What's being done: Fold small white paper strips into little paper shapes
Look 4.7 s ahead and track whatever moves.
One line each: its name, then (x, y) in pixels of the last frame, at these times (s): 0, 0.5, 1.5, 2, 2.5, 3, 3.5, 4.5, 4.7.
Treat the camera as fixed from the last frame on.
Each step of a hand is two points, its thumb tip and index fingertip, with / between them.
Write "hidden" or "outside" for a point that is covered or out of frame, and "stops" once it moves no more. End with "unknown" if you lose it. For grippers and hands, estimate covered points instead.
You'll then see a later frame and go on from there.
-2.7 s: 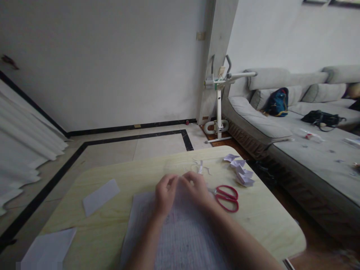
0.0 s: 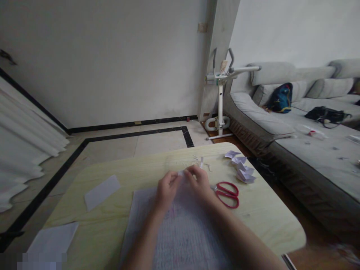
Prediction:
left hand: (181, 177)/(181, 176) (178, 175)/(179, 182) (182, 179)/(185, 191) (184, 180)/(183, 190) (184, 180)/(182, 189) (182, 179)/(182, 191) (183, 180)/(180, 191) stops

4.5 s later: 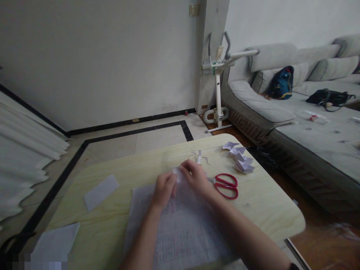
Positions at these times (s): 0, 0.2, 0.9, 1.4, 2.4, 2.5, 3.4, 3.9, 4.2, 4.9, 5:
small white folded paper: (177, 175) (179, 175) (179, 176) (178, 179) (177, 180) (178, 180) (181, 171) (179, 170) (184, 171) (182, 171) (180, 171)
left hand: (177, 175)/(175, 189) (177, 175)/(175, 188) (176, 174)/(174, 185) (174, 175)/(170, 186) (170, 172)/(169, 184) (172, 172)/(171, 184) (180, 176)/(177, 187) (182, 176)/(181, 186) (184, 177)/(184, 186) (181, 174)/(182, 181) (180, 173)/(181, 178)
right hand: (181, 168)/(181, 171) (181, 167)/(182, 171) (180, 169)/(182, 172) (179, 170)/(180, 174) (178, 172)/(179, 176) (178, 171)/(179, 175) (182, 164)/(184, 168) (184, 165)/(186, 170) (187, 165)/(188, 168) (184, 164)/(185, 169) (184, 165)/(184, 169)

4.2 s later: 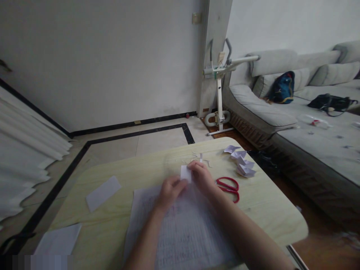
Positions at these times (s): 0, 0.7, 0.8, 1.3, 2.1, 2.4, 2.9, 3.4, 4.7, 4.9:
small white folded paper: (186, 174) (183, 173) (182, 173) (177, 179) (179, 174) (179, 175) (176, 175) (177, 174) (177, 170) (180, 171)
left hand: (186, 179)/(185, 189) (182, 176)/(183, 184) (182, 176)/(183, 181) (173, 171)/(175, 175) (174, 171)/(178, 169) (176, 172)/(176, 171) (173, 171)/(175, 172) (174, 172)/(176, 170) (180, 171)/(178, 165) (181, 172)/(178, 164)
right hand: (189, 167)/(190, 171) (186, 167)/(187, 171) (186, 168)/(186, 172) (181, 171)/(181, 172) (182, 168)/(183, 173) (184, 167)/(184, 166) (182, 173)/(178, 168) (181, 174)/(178, 173) (188, 174)/(181, 167) (186, 170)/(182, 164)

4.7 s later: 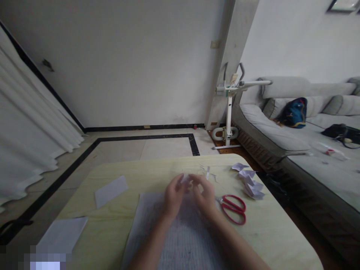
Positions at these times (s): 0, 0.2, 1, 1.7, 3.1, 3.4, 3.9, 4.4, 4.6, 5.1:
left hand: (188, 181)/(186, 174) (189, 183)/(186, 174) (191, 184)/(193, 184) (191, 184)/(192, 184) (188, 182)/(190, 185) (187, 183)/(190, 185) (187, 183)/(189, 185) (186, 183)/(188, 190) (187, 183)/(188, 188) (186, 183)/(189, 185)
right hand: (195, 185)/(189, 177) (194, 180)/(191, 174) (192, 178)/(190, 180) stops

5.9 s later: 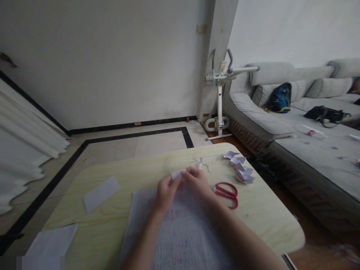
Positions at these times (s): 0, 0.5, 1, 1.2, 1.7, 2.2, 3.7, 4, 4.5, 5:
left hand: (181, 177)/(182, 179) (181, 177)/(183, 180) (180, 178)/(182, 178) (181, 178)/(183, 179) (181, 178)/(182, 183) (180, 179)/(182, 181) (180, 178)/(180, 172) (176, 174)/(178, 174) (179, 177)/(181, 174) (179, 178)/(182, 175)

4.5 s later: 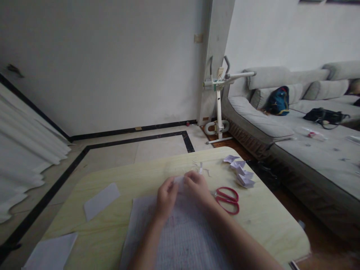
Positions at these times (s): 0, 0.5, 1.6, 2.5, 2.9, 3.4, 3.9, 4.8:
left hand: (179, 183)/(181, 180) (179, 183)/(182, 180) (183, 183)/(186, 180) (179, 181)/(180, 178) (180, 182)/(179, 175) (181, 182)/(182, 180) (181, 183)/(183, 184) (181, 185)/(180, 192)

